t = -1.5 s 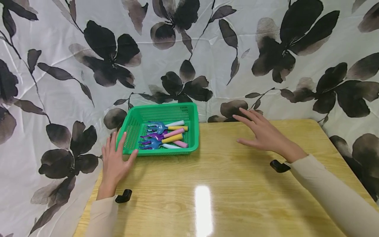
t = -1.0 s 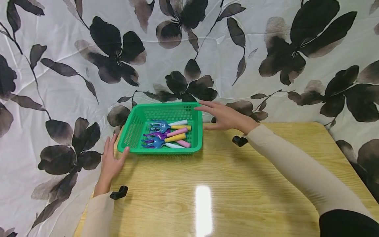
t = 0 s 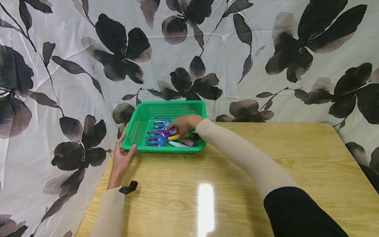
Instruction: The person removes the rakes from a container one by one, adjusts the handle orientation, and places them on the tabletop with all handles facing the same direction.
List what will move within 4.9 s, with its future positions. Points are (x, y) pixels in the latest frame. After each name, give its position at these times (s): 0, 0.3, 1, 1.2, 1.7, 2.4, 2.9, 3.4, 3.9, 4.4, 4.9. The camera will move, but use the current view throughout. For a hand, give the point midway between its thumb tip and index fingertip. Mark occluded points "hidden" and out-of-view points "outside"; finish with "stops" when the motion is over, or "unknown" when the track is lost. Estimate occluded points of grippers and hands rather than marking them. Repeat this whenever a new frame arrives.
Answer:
blue rake with yellow handle: (168, 139) (167, 140) (167, 139) (167, 135) (175, 122) (218, 114) (256, 125) (289, 136) (305, 141) stops
right hand: (176, 137) (177, 139) (178, 139) (177, 135) (185, 124) (228, 119) (266, 131) (297, 143) (311, 148) stops

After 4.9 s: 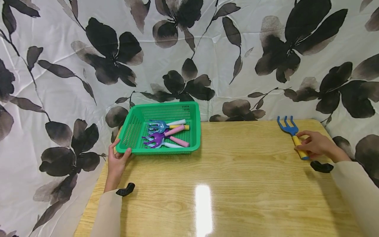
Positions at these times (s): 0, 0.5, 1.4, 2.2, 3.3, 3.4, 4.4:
right hand: (302, 143) (302, 143) (252, 111) (193, 108) (169, 134) (170, 135) (173, 132)

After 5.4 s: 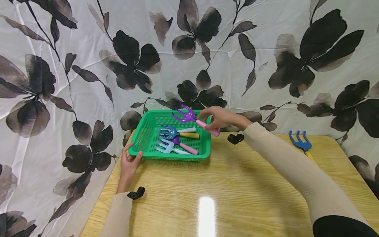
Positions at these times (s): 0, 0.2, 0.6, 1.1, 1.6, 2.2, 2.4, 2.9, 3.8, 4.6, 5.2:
purple rake with pink handle: (197, 121) (208, 121) (229, 123) (255, 132) (273, 142) (286, 146) (286, 148) stops
right hand: (205, 125) (216, 125) (237, 128) (262, 137) (281, 147) (290, 151) (292, 152) (293, 154) (293, 154) (277, 131) (250, 116)

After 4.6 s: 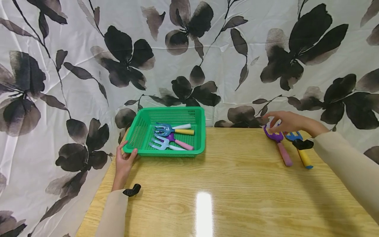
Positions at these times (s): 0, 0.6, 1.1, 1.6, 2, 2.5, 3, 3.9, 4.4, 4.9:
blue rake with yellow handle: (174, 131) (174, 131) (174, 131) (174, 131) (174, 131) (174, 131) (174, 131) (174, 132) (174, 125) (182, 115)
right hand: (269, 125) (243, 111) (219, 107) (197, 109) (182, 116) (178, 125) (183, 133) (184, 134) (182, 127) (190, 119)

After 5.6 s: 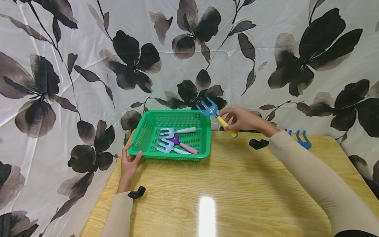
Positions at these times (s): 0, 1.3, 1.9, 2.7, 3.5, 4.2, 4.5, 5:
blue rake with yellow handle: (218, 117) (265, 140) (269, 147) stops
right hand: (226, 124) (272, 146) (274, 153) (274, 154) (273, 148) (244, 125) (227, 119) (200, 116)

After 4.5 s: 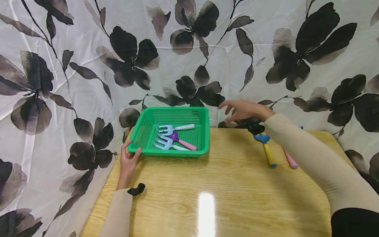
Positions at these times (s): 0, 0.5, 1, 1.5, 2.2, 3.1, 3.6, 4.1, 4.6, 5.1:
light blue rake with pale handle: (176, 128) (176, 128) (176, 128) (176, 128) (175, 131) (174, 125) (183, 120) (208, 120) (245, 123) (283, 137)
right hand: (226, 115) (199, 113) (182, 119) (183, 127) (183, 132) (181, 128) (191, 124) (217, 125) (253, 129) (291, 144)

